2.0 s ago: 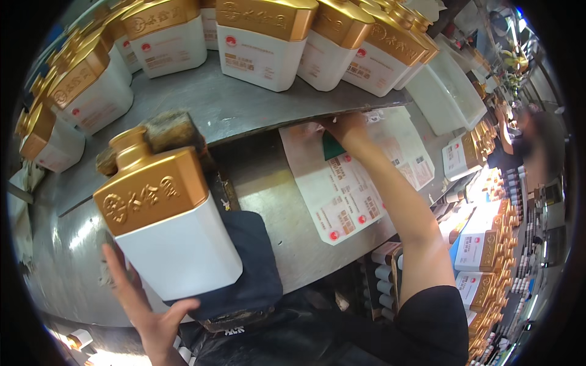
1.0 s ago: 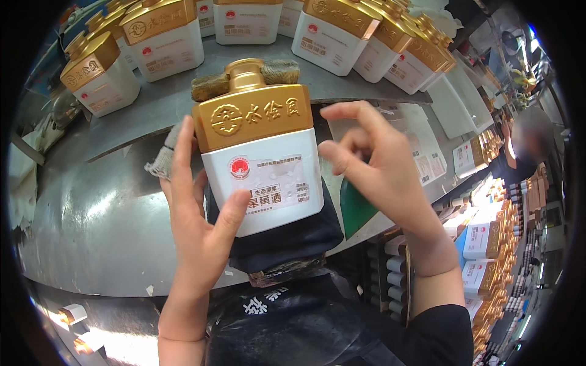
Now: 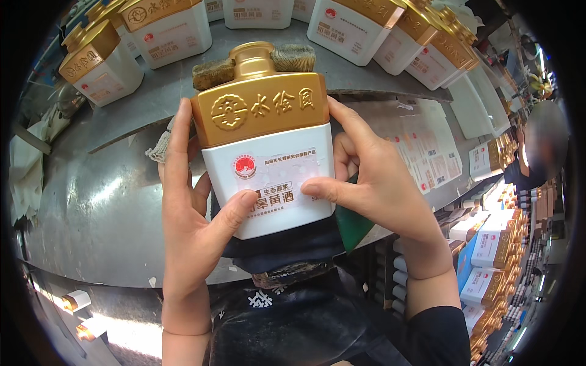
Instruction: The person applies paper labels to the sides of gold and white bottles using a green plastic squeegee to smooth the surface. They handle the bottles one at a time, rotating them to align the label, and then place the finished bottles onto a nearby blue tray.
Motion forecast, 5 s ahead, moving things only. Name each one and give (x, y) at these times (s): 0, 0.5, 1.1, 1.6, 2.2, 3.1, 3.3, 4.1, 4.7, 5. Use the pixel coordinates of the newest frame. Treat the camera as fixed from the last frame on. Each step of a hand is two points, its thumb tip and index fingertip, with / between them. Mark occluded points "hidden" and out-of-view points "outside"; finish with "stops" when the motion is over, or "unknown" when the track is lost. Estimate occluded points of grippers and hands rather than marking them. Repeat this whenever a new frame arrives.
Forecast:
green plastic squeegee: (353, 227) (353, 227) (352, 227) (355, 229) (352, 228) (351, 235) (349, 234) (340, 234) stops
left hand: (257, 189)/(188, 106) (261, 202)/(189, 110) (256, 202)/(187, 111) (262, 206)/(191, 118) (261, 205)/(193, 116) (259, 197)/(194, 121) (260, 197)/(195, 121) (248, 198)/(264, 170) (252, 199)/(272, 171) (250, 200)/(269, 173)
right hand: (308, 189)/(326, 101) (309, 190)/(324, 101) (307, 187)/(322, 103) (308, 191)/(319, 112) (307, 190)/(320, 112) (305, 196)/(324, 126) (305, 192)/(323, 126) (343, 220)/(352, 216) (340, 218)/(348, 214) (339, 217)/(348, 213)

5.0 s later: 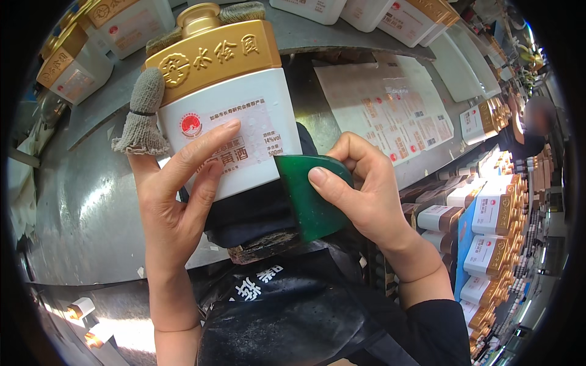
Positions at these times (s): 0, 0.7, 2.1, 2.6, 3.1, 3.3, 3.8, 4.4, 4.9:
gold and white bottle: (224, 103) (221, 107) (222, 109) (223, 108) (220, 108) (224, 104) (228, 108) (228, 108) (205, 127)
green plastic squeegee: (312, 193) (358, 117) (269, 143) (249, 177) (293, 148) (301, 203) (370, 167) (430, 159) (366, 137)
front label with red logo: (231, 138) (232, 139) (230, 137) (234, 138) (228, 138) (234, 138) (234, 140) (234, 140) (207, 166)
left hand: (214, 167)/(229, 134) (209, 176)/(154, 108) (229, 159)/(152, 97) (214, 167)/(152, 102) (169, 195)/(132, 144) (241, 215)/(243, 170) (203, 206)/(150, 140) (125, 193)/(108, 139) (111, 177)/(98, 142)
right hand: (312, 176)/(323, 172) (367, 99)/(353, 65) (303, 172)/(278, 164) (282, 198)/(257, 188) (312, 176)/(305, 161) (328, 206)/(316, 195) (367, 176)/(368, 162) (417, 117)/(401, 122) (355, 108)/(334, 93)

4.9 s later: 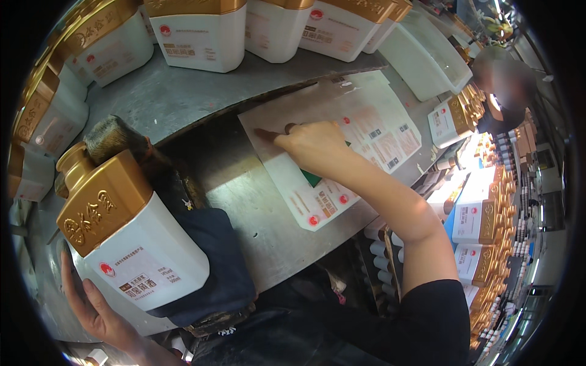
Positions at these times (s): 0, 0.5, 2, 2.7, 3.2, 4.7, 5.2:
gold and white bottle: (131, 231) (133, 236) (86, 272) (122, 236) (126, 232) (130, 231) (135, 230)
green plastic squeegee: (312, 177) (322, 179) (128, 256) (158, 209) (165, 205) (156, 152) (163, 144)
front label with red logo: (140, 273) (144, 280) (105, 300) (145, 271) (151, 270) (158, 271) (161, 266)
small neck label strip: (266, 135) (268, 136) (55, 199) (98, 167) stops
left hand: (81, 283)/(62, 254) (81, 277)/(65, 250) (17, 224)/(71, 211) (90, 177)/(85, 158) (93, 177)/(93, 161) (91, 185)/(94, 163) (92, 182)/(96, 160)
right hand: (295, 147)/(270, 134) (300, 147)/(278, 135) (62, 195)/(75, 186) (102, 160)/(116, 151) (102, 162)/(122, 153) (101, 171)/(98, 142) (104, 157)/(98, 141)

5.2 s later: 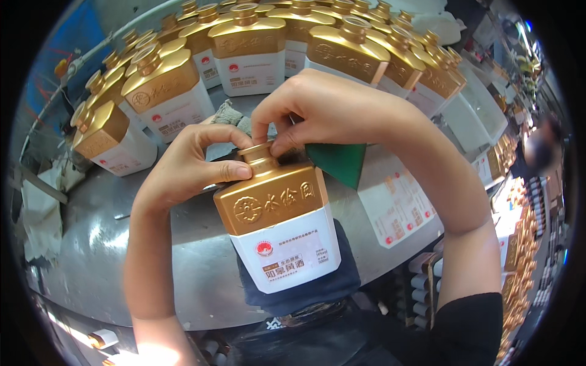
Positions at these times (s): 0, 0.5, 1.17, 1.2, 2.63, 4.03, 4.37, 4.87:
gold and white bottle: (277, 222) (281, 221) (286, 218) (283, 218) (111, 176) stops
gold and white bottle: (118, 364) (118, 364) (118, 364) (118, 364) (118, 364) (268, 284) (279, 187) (203, 217)
green plastic squeegee: (340, 162) (405, 228) (406, 233) (405, 232) hidden outside (361, 246) (425, 220)
front label with red logo: (290, 255) (287, 254) (287, 253) (285, 254) (119, 196) stops
left hand: (253, 174)/(248, 157) (254, 206)/(251, 168) (268, 193)/(266, 168) (272, 188)/(270, 163) (101, 270)/(88, 260) outside (250, 249)/(231, 197) (201, 234)/(194, 206)
right hand: (280, 157)/(265, 143) (370, 188)/(357, 172) (375, 202)/(364, 189) (376, 202)/(365, 189) (364, 182)/(357, 177) outside/(248, 346) (312, 225)/(302, 198) (415, 184)/(409, 178)

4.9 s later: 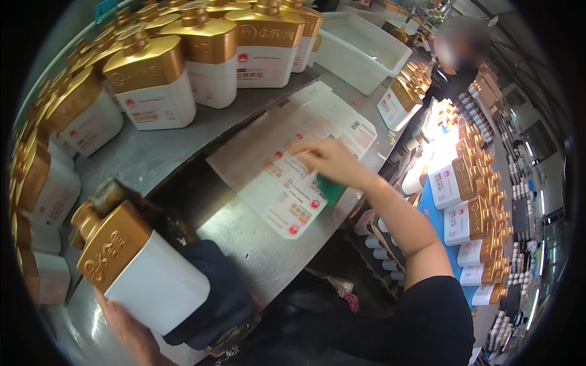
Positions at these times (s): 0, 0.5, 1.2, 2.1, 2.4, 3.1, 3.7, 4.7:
gold and white bottle: (139, 268) (133, 291) (137, 265) (109, 305) (100, 312) (109, 305) (109, 297) (119, 290)
green plastic squeegee: (331, 189) (353, 132) (370, 120) (221, 286) (216, 297) (229, 300) (216, 289) (228, 300)
back label with barcode: (346, 126) (325, 112) (357, 75) (128, 317) (133, 309) (138, 304) (141, 299) (146, 296)
left hand: (105, 297)/(98, 272) (90, 301)/(80, 285) (186, 317)/(195, 302) (155, 311)/(92, 271) (122, 286)/(76, 253) (150, 308)/(84, 261) (130, 289)/(81, 255) (154, 312)/(84, 264)
right hand: (301, 156)/(293, 152) (339, 109)/(335, 102) (359, 89)/(368, 89) (157, 244)/(158, 221) (152, 274)/(140, 196) (173, 284)/(140, 200) (150, 267)/(142, 192) (176, 289)/(140, 197)

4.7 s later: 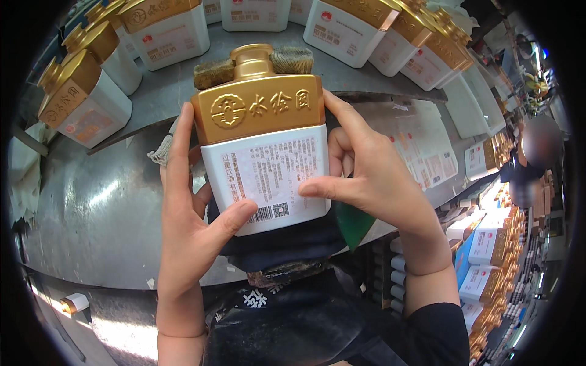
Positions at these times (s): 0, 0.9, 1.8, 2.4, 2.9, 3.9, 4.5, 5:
gold and white bottle: (263, 148) (265, 144) (271, 146) (272, 144) (256, 161) (227, 159) (198, 172) (205, 177)
green plastic squeegee: (353, 224) (254, 46) (284, 248) (320, 167) (355, 79) (421, 170) (402, 153) (405, 133)
back label with barcode: (270, 178) (276, 173) (277, 176) (285, 179) (285, 189) hidden hidden hidden
front label with red logo: hidden hidden hidden hidden hidden (396, 135) (382, 118) (377, 116)
left hand: (258, 203)/(188, 109) (259, 212)/(200, 137) (188, 180)/(197, 144) (179, 194)/(186, 158) (254, 228)/(210, 179) (153, 174)/(141, 150) (130, 169)/(122, 146) (129, 184)/(123, 159)
right hand: (296, 191)/(317, 88) (251, 69)/(220, 43) (318, 209)/(305, 209) (269, 314)/(253, 309) (231, 14)/(266, 42) (422, 142)/(408, 124) (399, 129)/(385, 118) (390, 112)/(388, 104)

